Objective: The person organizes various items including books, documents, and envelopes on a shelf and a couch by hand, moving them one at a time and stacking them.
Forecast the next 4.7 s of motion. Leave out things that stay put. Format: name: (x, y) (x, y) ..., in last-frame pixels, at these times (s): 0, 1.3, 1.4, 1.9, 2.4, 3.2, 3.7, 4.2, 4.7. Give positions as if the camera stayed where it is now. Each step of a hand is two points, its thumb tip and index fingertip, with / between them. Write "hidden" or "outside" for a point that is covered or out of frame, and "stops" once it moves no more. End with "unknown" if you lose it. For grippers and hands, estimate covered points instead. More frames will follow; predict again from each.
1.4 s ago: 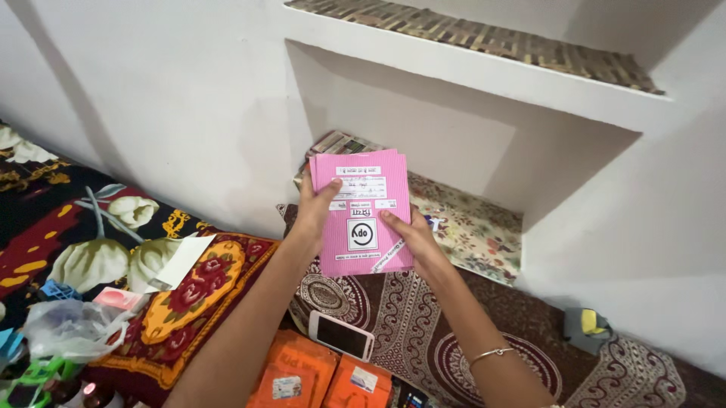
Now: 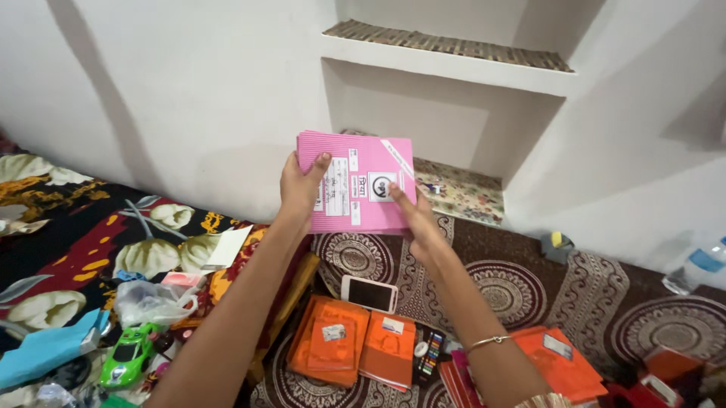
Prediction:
stack of pink notebooks: (356, 184) (374, 240) (370, 250) (337, 306) (325, 347) (332, 350) stops
left hand: (329, 148)/(320, 151) (339, 246)/(318, 237) (336, 254)/(326, 246) (310, 313)/(302, 309) (303, 368)/(297, 359) (314, 269)/(311, 256) (334, 229)/(334, 213) (346, 189)/(346, 179) (340, 174)/(340, 163)
right hand: (391, 190)/(404, 190) (385, 257)/(384, 245) (384, 262)/(382, 251) (348, 311)/(346, 304) (339, 358)/(337, 348) (355, 275)/(364, 247) (369, 224)/(379, 194) (387, 198)/(392, 176) (377, 187)/(381, 170)

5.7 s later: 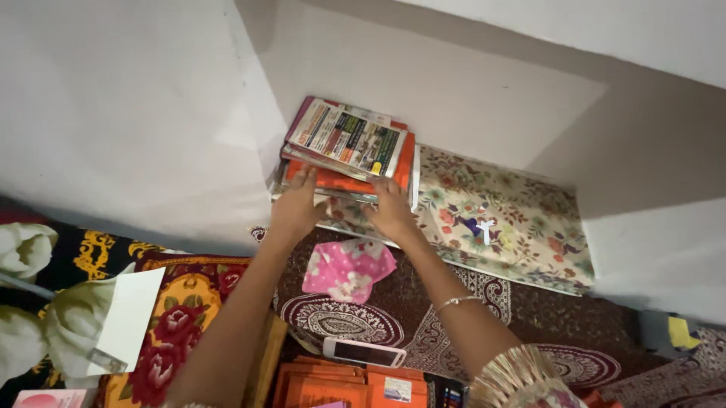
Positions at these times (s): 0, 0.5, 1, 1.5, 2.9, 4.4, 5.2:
Aditya advertisement booklet: (347, 138) (343, 140) (344, 156) (335, 168) (450, 212) hidden outside
left hand: (326, 205)/(309, 170) (316, 218)/(316, 183) (316, 171)/(308, 175) (328, 192)/(310, 188) (421, 227)/(398, 178) outside outside
right hand: (362, 208)/(369, 176) (375, 193)/(376, 171) (362, 211)/(358, 207) (384, 171)/(396, 149) (485, 240)/(473, 222) outside outside

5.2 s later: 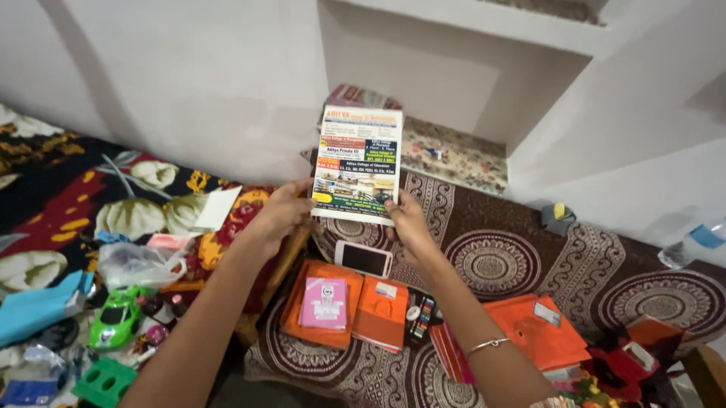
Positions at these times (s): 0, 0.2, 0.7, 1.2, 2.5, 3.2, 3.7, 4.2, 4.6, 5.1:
Aditya advertisement booklet: (357, 164) (350, 214) (333, 294) (333, 305) stops
left hand: (312, 203)/(316, 185) (314, 236)/(318, 219) (310, 313)/(316, 300) (308, 334)/(310, 317) (323, 158)/(329, 149) (333, 125)/(336, 115) (336, 122)/(339, 109) (331, 132)/(332, 118) (339, 134)/(332, 116) (344, 133)/(341, 125)
right hand: (387, 200)/(383, 191) (376, 237)/(370, 234) (352, 303)/(350, 300) (351, 327)/(354, 316) (380, 181)/(398, 142) (390, 135)/(405, 108) (391, 126)/(399, 110) (388, 143)/(393, 132) (367, 138)/(370, 123) (356, 127)/(360, 110)

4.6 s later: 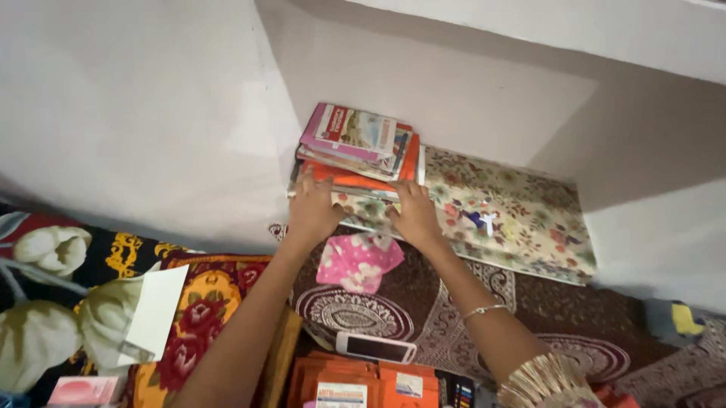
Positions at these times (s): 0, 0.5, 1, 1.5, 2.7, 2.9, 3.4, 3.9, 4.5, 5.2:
red and white placements booklet: (355, 128) (356, 125) (369, 143) (348, 167) (323, 193) (328, 195) (295, 147) (321, 196) outside outside
bunch of school books with blue cover on top: (397, 150) (397, 150) (397, 150) (397, 150) (372, 143) (339, 156) (354, 177) (416, 218) (567, 343) outside
left hand: (345, 211)/(329, 177) (349, 191)/(340, 173) (339, 196)/(333, 181) (343, 177)/(334, 182) (308, 194)/(285, 166) (315, 188)/(299, 156) (329, 181)/(320, 153) (321, 188)/(320, 157) (428, 328)/(427, 282) outside
right hand: (389, 210)/(392, 182) (365, 172)/(369, 144) (379, 199)/(373, 174) (363, 203)/(360, 193) (414, 136)/(419, 137) (388, 157)/(388, 150) (368, 236)/(371, 212) (448, 231)/(446, 222) (587, 350)/(581, 322) outside

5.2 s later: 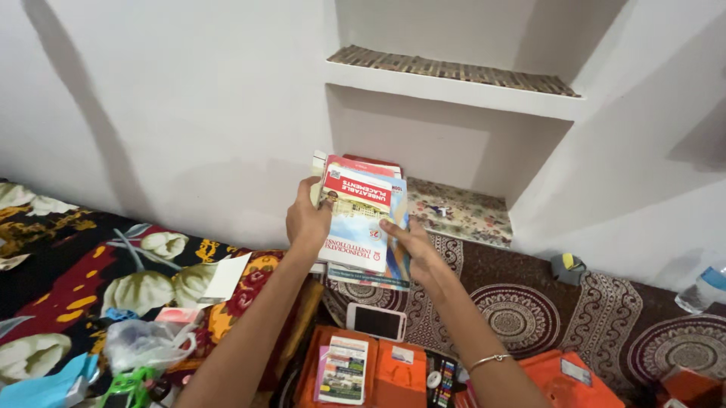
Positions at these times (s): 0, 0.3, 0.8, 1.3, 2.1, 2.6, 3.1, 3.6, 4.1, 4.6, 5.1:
red and white placements booklet: (356, 215) (348, 224) (365, 242) (357, 280) (349, 371) (344, 375) stops
bunch of school books with blue cover on top: (374, 227) (360, 237) (371, 252) (361, 284) (351, 377) (344, 382) stops
left hand: (330, 200)/(317, 179) (316, 216)/(283, 197) (333, 257)/(324, 230) (337, 287)/(331, 274) (329, 385)/(326, 376) (327, 364)/(324, 352) (324, 325)/(326, 306) (321, 258)/(321, 241) (352, 209)/(354, 195) (331, 198)/(331, 184) (336, 209)/(335, 197)
right hand: (379, 222)/(382, 219) (361, 246)/(375, 226) (384, 273)/(387, 260) (386, 310)/(393, 291) (363, 392)/(372, 380) (362, 376)/(372, 349) (358, 319)/(370, 284) (369, 250)/(382, 215) (388, 208)/(397, 184) (376, 198)/(384, 179) (360, 214)/(364, 201)

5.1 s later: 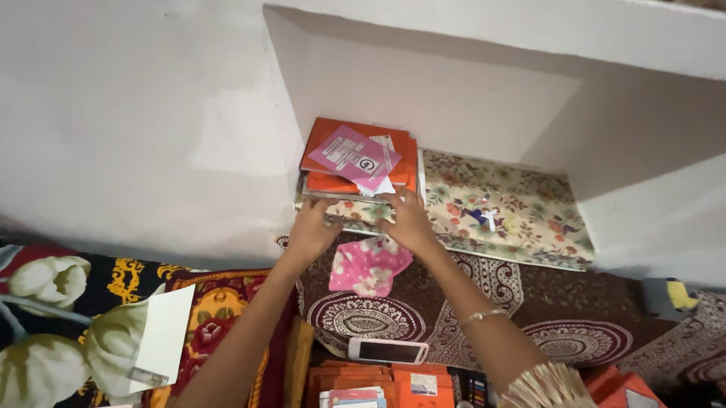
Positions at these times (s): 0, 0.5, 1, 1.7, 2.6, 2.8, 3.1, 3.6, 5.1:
single pink notebook: (354, 156) (360, 154) (350, 177) (412, 251) outside outside outside outside outside
folded white papers: (378, 187) (384, 180) (391, 173) (456, 209) (506, 370) (556, 407) outside outside outside
left hand: (340, 225)/(334, 200) (330, 223)/(325, 202) (363, 179)/(310, 171) (374, 206)/(374, 201) outside outside/(436, 378) outside outside/(349, 407) outside
right hand: (378, 226)/(381, 199) (392, 196)/(388, 179) (413, 166)/(425, 150) (492, 202)/(486, 198) (493, 312)/(468, 312) (542, 336)/(510, 332) outside/(553, 398) outside outside

